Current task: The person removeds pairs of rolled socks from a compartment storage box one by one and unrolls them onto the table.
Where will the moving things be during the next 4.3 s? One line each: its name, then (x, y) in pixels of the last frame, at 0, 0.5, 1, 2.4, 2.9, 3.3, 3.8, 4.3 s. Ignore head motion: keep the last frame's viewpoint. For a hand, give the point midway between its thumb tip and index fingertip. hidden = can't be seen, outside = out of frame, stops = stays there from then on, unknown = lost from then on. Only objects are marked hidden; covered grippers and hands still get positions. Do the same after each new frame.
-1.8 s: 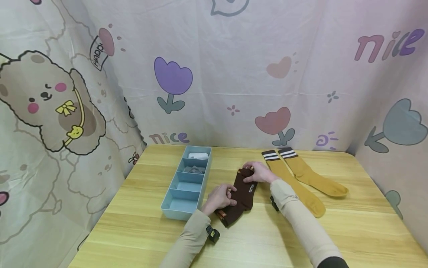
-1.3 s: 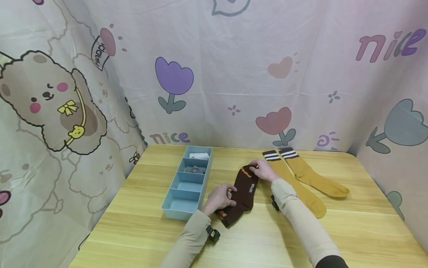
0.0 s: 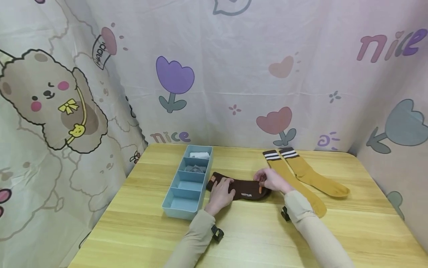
brown sock with orange trim: (239, 189) (239, 182) (239, 179) (242, 164) (253, 170) (255, 171) (254, 167) (254, 166)
brown sock with orange trim: (237, 191) (238, 185) (237, 182) (232, 170) stops
left hand: (230, 187) (229, 175) (224, 165) (228, 150) (240, 157) (242, 165) stops
right hand: (255, 184) (254, 188) (251, 188) (253, 176) (265, 180) (267, 178) (250, 183) (249, 182)

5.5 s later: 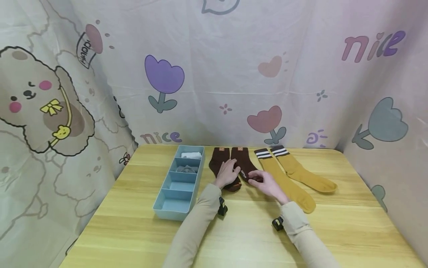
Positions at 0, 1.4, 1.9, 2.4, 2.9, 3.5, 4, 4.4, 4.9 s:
left hand: (234, 164) (223, 164) (179, 169) (161, 180) (160, 185) stops
right hand: (245, 179) (245, 177) (232, 175) (218, 173) (199, 169) (180, 169) (176, 174) stops

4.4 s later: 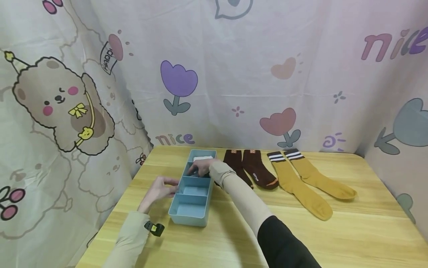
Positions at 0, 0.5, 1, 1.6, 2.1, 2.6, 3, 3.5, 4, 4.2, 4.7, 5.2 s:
gray ankle sock: (195, 172) (194, 172) (198, 168) (227, 186) (247, 207) (253, 222) (254, 222) (250, 229) stops
gray ankle sock: hidden hidden (198, 169) (227, 187) (247, 209) (253, 223) (254, 224) (250, 230) stops
left hand: (173, 188) (173, 188) (172, 188) (196, 186) (234, 208) (241, 221) (241, 223) (235, 228) (242, 238) (242, 240) (240, 241) (239, 242)
right hand: (189, 177) (189, 174) (192, 169) (221, 184) (244, 209) (254, 224) (259, 227) (258, 225) (257, 225) (256, 226) (254, 226) (253, 217)

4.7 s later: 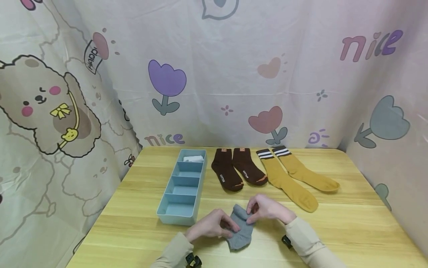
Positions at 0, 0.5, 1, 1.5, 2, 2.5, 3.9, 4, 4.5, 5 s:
gray ankle sock: (241, 227) (242, 226) (242, 225) (242, 226) (241, 225) (241, 223) (236, 219) (236, 219) (231, 219) (228, 218)
gray ankle sock: (241, 229) (241, 228) (241, 228) (242, 227) (240, 227) (240, 225) (234, 221) (234, 221) (229, 221) (227, 221)
left hand: (232, 238) (231, 238) (230, 238) (229, 239) (229, 238) (224, 228) (214, 202) (213, 202) (210, 200) (212, 194)
right hand: (245, 221) (244, 213) (242, 210) (244, 212) (249, 214) (255, 215) (255, 234) (253, 234) (244, 236) (241, 236)

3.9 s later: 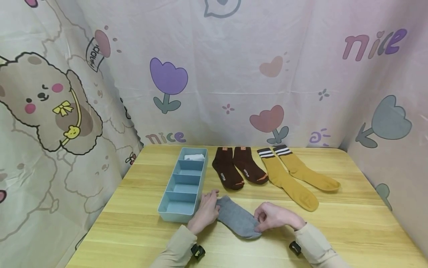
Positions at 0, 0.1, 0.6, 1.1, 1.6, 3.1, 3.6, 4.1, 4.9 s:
gray ankle sock: (236, 217) (236, 217) (230, 218) (227, 217) (232, 210) (259, 210) (258, 211) (257, 211) (257, 216)
left hand: (214, 201) (214, 201) (210, 198) (212, 192) (215, 188) (235, 203) (234, 205) (234, 206) (225, 195)
right hand: (255, 232) (253, 233) (245, 235) (242, 234) (249, 228) (277, 221) (275, 221) (274, 219) (264, 200)

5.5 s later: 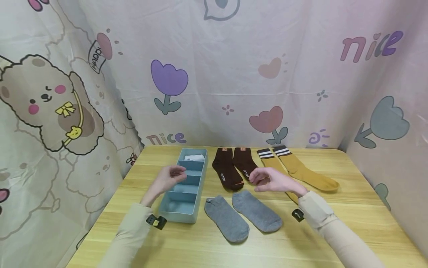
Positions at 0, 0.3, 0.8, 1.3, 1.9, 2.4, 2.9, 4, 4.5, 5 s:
rolled white socks: (195, 158) (195, 158) (195, 158) (195, 158) (195, 158) (189, 165) (188, 165) (202, 160) (256, 193) (290, 201)
light blue compartment storage box: (185, 187) (185, 187) (185, 187) (183, 191) (183, 197) (183, 198) (182, 198) (180, 195) stops
left hand: (181, 175) (168, 176) (165, 182) (163, 187) (163, 194) (163, 195) (163, 194) (159, 192) (199, 184) (260, 203)
right hand: (249, 187) (240, 181) (226, 174) (207, 165) (185, 162) (181, 167) (183, 169) (199, 159) (250, 192) (282, 199)

